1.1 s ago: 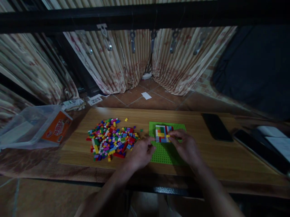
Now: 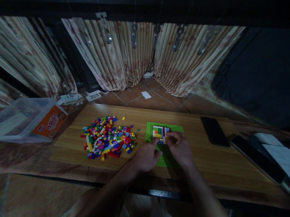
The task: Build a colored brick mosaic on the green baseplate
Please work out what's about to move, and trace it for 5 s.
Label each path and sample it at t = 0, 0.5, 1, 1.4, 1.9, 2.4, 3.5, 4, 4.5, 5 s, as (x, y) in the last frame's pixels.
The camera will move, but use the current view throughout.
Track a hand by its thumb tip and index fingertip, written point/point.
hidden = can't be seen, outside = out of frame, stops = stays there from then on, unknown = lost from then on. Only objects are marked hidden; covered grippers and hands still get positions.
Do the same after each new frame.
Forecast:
left hand: (161, 152)/(161, 139) (161, 153)/(160, 140) (162, 153)/(161, 140) (161, 153)/(160, 139) (161, 154)/(160, 140) (161, 154)/(161, 141) (161, 156)/(161, 143) (130, 137)/(133, 134) (123, 140)/(125, 139) (132, 137)/(133, 139)
right hand: (168, 138)/(166, 136) (170, 140)/(164, 140) (170, 139)/(164, 138) (167, 138)/(167, 136) (166, 138)/(166, 137) (166, 138)/(165, 137) (162, 137)/(165, 138) (166, 134)/(166, 134) (166, 134)/(167, 134) (162, 135)/(161, 134)

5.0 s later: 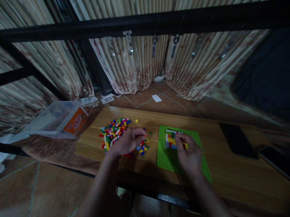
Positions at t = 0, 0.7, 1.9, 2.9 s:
small orange brick: (146, 137) (159, 144) (177, 143) (179, 145)
left hand: (147, 139)/(148, 140) (161, 147)/(159, 145) (166, 151)/(168, 146) (178, 159)/(179, 146)
right hand: (178, 139)/(175, 137) (161, 146)/(157, 146) (179, 143)/(177, 142) (183, 143)/(183, 142)

